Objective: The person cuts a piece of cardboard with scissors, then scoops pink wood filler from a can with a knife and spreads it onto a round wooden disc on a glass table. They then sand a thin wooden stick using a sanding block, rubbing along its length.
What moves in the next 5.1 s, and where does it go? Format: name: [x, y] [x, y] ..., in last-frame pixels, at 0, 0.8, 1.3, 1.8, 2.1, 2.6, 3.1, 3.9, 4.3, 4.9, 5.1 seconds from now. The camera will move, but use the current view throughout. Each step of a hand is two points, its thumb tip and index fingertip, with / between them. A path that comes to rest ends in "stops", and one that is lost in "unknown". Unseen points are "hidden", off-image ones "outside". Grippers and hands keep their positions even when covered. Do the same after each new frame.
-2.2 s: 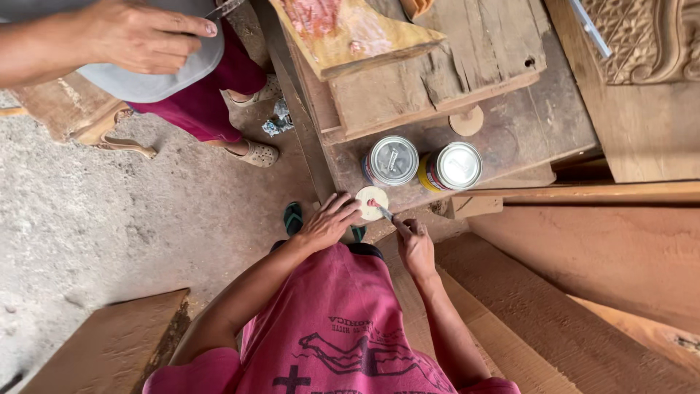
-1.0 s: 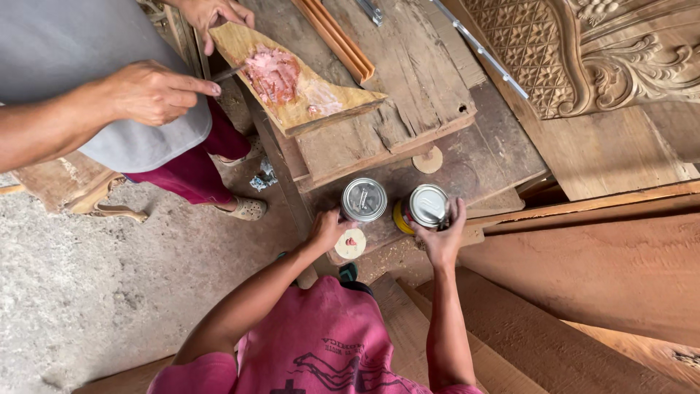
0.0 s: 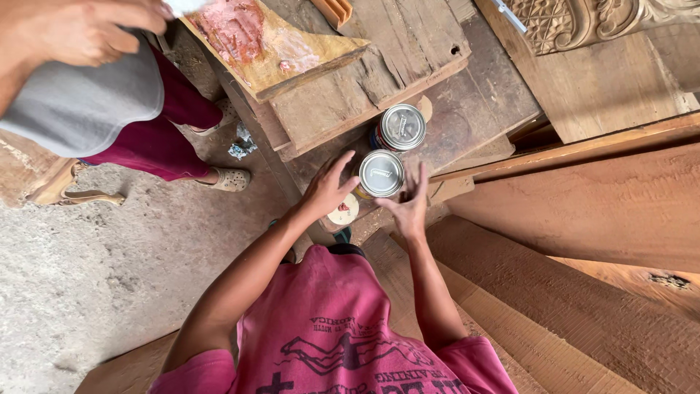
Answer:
black-handled knife: [407, 192] [447, 211] [404, 172] [403, 179] [400, 184] [407, 187] [401, 181] [412, 178] [408, 180] [376, 220] [374, 223]
round metal can lid: [382, 174] [354, 165] [309, 209] [316, 211] [318, 212] [321, 210] [322, 200] [326, 193] [320, 193] [325, 214] [332, 215]
left hand: [358, 180]/[349, 149] [354, 160]/[348, 145] [293, 203]/[310, 192] [302, 205]/[319, 193] [302, 206]/[322, 195] [305, 201]/[319, 189] [309, 189]/[325, 182] [313, 183]/[330, 177] [301, 188]/[323, 178] [313, 204]/[326, 196] [321, 205]/[331, 197]
right hand: [375, 197]/[423, 159] [444, 216]/[454, 196] [418, 169]/[426, 177] [409, 184]/[407, 179] [405, 192]/[403, 180] [413, 194]/[409, 188] [403, 191]/[401, 177] [412, 192]/[416, 173] [415, 191]/[412, 184] [384, 229]/[379, 217] [378, 226]/[373, 216]

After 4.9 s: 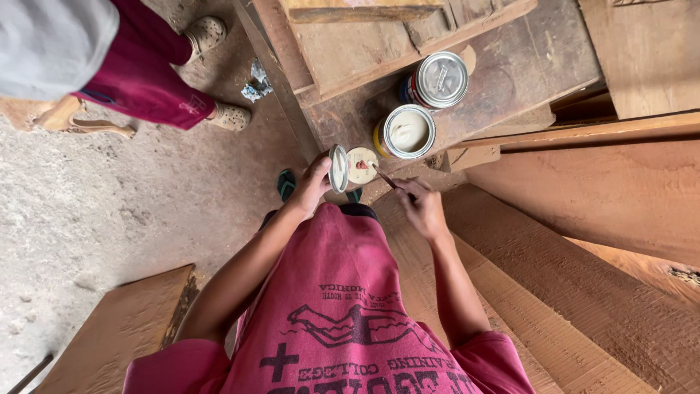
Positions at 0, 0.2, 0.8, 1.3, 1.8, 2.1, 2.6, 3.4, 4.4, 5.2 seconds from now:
black-handled knife: [392, 182] [389, 184] [388, 178] [440, 166] [434, 132] [441, 138] [417, 175] [390, 179] [439, 122] [396, 173]
round metal can lid: [338, 169] [345, 170] [347, 171] [343, 167] [323, 164] [310, 159] [333, 162] [351, 170] [333, 161] [336, 144]
left hand: [325, 157]/[340, 149] [335, 159]/[345, 151] [339, 159]/[348, 150] [332, 154]/[345, 149] [304, 159]/[325, 146] [290, 154]/[311, 142] [315, 154]/[333, 146] [345, 159]/[344, 149] [321, 154]/[324, 139] [322, 140]/[331, 122]
right hand: [400, 192]/[396, 178] [394, 188]/[389, 176] [395, 186]/[386, 162] [451, 166]/[442, 155] [449, 130]/[459, 146] [449, 147]/[448, 132] [422, 188]/[419, 170] [403, 193]/[386, 171] [447, 123]/[451, 135] [405, 183]/[405, 168]

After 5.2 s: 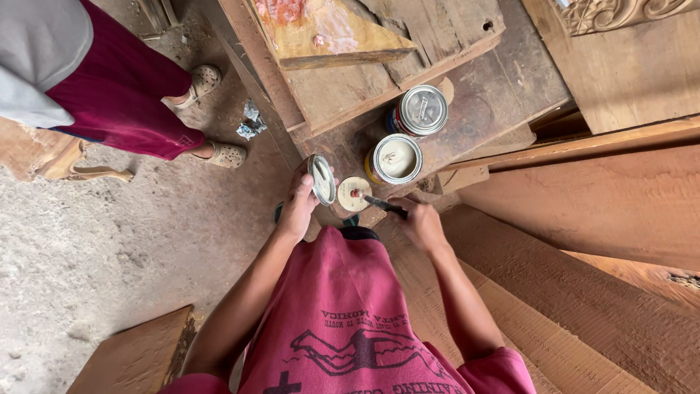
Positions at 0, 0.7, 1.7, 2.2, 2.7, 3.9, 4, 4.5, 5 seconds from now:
round wooden disc: [354, 194] [354, 194] [341, 198] [276, 224] [79, 291] outside outside outside outside
black-handled knife: [382, 204] [387, 209] [380, 203] [346, 205] [167, 248] outside outside outside outside
round metal can lid: [322, 180] [409, 161] [395, 157] [395, 157] [395, 157] hidden hidden hidden hidden
left hand: [308, 176]/[317, 159] [417, 185]/[412, 130] [355, 185]/[348, 171] [314, 189]/[312, 185] [156, 248]/[168, 241] outside outside outside outside
right hand: [391, 212]/[390, 198] [390, 213]/[377, 200] [391, 210]/[381, 201] [357, 212]/[347, 204] [179, 248]/[166, 242] outside outside outside outside

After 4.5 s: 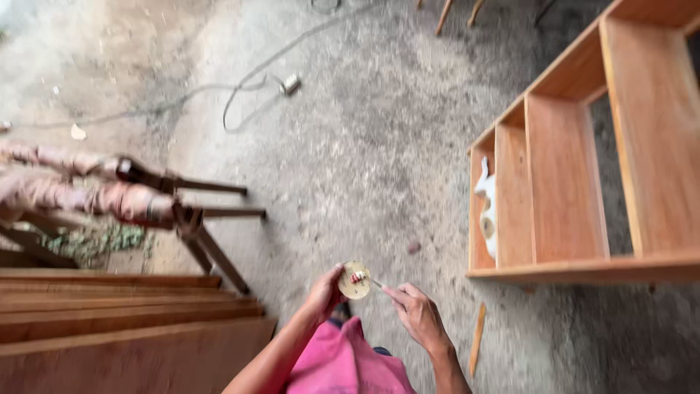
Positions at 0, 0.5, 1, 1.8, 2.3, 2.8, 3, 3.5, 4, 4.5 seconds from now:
round wooden disc: [354, 280] [389, 117] outside outside outside outside outside outside outside outside
black-handled knife: [382, 287] [410, 134] [413, 1] outside outside outside outside outside outside outside
left hand: [344, 256]/[361, 262] [379, 106]/[392, 114] outside/[385, 1] outside outside outside outside outside outside outside
right hand: [394, 303]/[384, 286] [417, 141]/[410, 129] [426, 9]/outside outside outside outside outside outside outside outside

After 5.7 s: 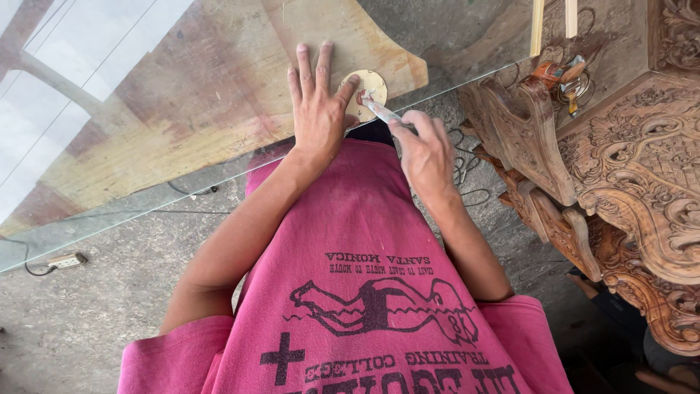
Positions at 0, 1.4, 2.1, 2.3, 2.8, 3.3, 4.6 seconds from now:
right hand: [399, 130]/[394, 119] [392, 124]/[386, 116] [393, 123]/[388, 115] [388, 126]/[382, 118] [391, 130]/[383, 118] [393, 128]/[390, 114] [384, 131]/[378, 123]

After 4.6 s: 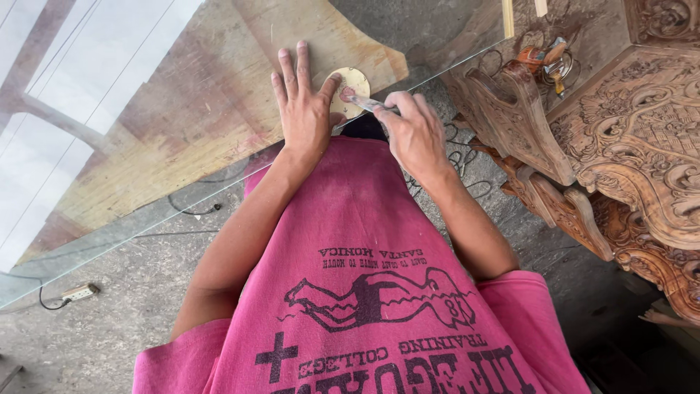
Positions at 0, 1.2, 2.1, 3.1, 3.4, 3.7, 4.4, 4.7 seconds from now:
black-handled knife: [372, 105] [370, 108] [368, 105] [364, 106] [362, 108] [358, 118] [364, 110] [359, 113]
right hand: [383, 115]/[376, 109] [375, 121]/[369, 113] [382, 111]/[374, 98] [377, 123]/[363, 110] [377, 124]/[368, 111] [372, 127]/[359, 114] [380, 119]/[370, 105] [377, 114]/[366, 103]

